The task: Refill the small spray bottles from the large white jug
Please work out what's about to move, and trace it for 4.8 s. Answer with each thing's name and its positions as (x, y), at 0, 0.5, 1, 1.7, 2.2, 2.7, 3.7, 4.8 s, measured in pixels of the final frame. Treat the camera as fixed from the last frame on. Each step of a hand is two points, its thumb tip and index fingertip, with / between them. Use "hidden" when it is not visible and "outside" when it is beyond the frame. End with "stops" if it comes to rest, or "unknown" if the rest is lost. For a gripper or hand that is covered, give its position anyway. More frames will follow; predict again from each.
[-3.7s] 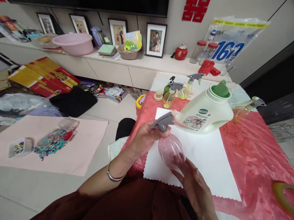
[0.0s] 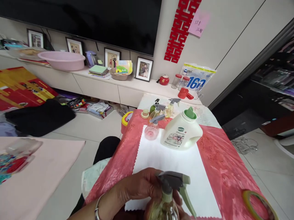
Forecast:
round yellow spray bottle body: (163, 211) (159, 202) (160, 193) (161, 183) (207, 161) (211, 121) (206, 116) (205, 115)
grey spray head with pale trigger and tube: (172, 180) (164, 169) (161, 166) (147, 142) (143, 145) (141, 146) stops
left hand: (166, 200)/(177, 191) (172, 199)/(168, 176) (169, 188)/(167, 172) (153, 153)/(152, 147) (147, 152)/(148, 148) (146, 155)/(147, 150) stops
right hand: (173, 203)/(161, 193) (165, 179)/(154, 173) unknown

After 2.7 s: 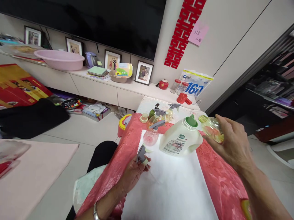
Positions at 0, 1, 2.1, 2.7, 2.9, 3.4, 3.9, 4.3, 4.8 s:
round yellow spray bottle body: (213, 129) (206, 123) (206, 123) (205, 122) (205, 122) (204, 122) (205, 121) stops
right hand: (207, 133)/(216, 116) (211, 125)/(206, 113) (211, 125)/(205, 113) (212, 125)/(205, 113) (215, 125)/(205, 112) (215, 125)/(204, 112) (214, 124)/(204, 112) (215, 123)/(203, 112) (214, 121)/(203, 111)

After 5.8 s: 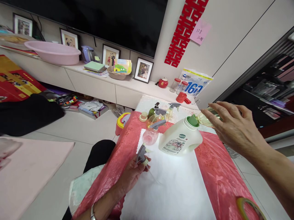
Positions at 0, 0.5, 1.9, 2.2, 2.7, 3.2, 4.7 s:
round yellow spray bottle body: (207, 118) (207, 116) (186, 187) (181, 189) (167, 193) (167, 197) (165, 211)
grey spray head with pale trigger and tube: (142, 155) (142, 155) (139, 151) (138, 150) (147, 160) (151, 165) (157, 166)
left hand: (145, 164)/(146, 157) (145, 164)/(146, 158) (143, 160)/(143, 154) (144, 158)/(143, 153) (154, 174)/(152, 164) (156, 182)/(155, 171) (158, 185)/(161, 177)
right hand: (218, 119)/(204, 112) (214, 117)/(203, 112) (186, 191)/(188, 172) (181, 194)/(182, 175) (164, 201)/(171, 176) (161, 205)/(170, 180) (174, 204)/(163, 189)

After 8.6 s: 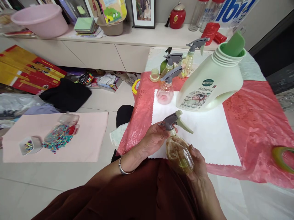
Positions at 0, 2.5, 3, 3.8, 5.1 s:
round yellow spray bottle body: (179, 154) hidden (188, 74) (186, 81) (186, 81)
grey spray head with pale trigger and tube: (171, 121) (277, 29) (199, 60) (199, 65) (199, 65)
large white jug with green spout: (210, 82) (210, 82) (210, 82) (210, 82) (228, 89)
left hand: (173, 135)/(172, 129) (157, 127)/(164, 120) stops
right hand: (189, 146)/(178, 140) (263, 44)/(269, 29) (203, 60)/(204, 58) (232, 92)/(228, 72) (242, 98)/(246, 91)

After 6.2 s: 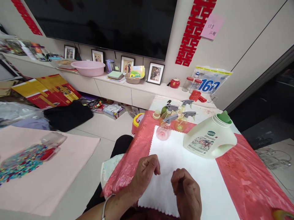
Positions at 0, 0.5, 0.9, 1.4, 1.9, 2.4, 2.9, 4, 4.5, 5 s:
left hand: (156, 157)/(156, 175) (161, 154)/(156, 173) (161, 156)/(156, 175) (161, 156)/(157, 176) (161, 158)/(159, 179) (162, 158)/(159, 180) (163, 158)/(160, 179) (165, 138)/(160, 124) (171, 136)/(165, 123) unknown
right hand: (189, 179)/(174, 188) (182, 165)/(179, 183) (180, 166)/(176, 184) (179, 166)/(175, 184) (179, 167)/(174, 186) (177, 166)/(174, 185) (176, 165)/(171, 185) (169, 172)/(165, 172) (168, 175)/(164, 175) (173, 164)/(177, 156)

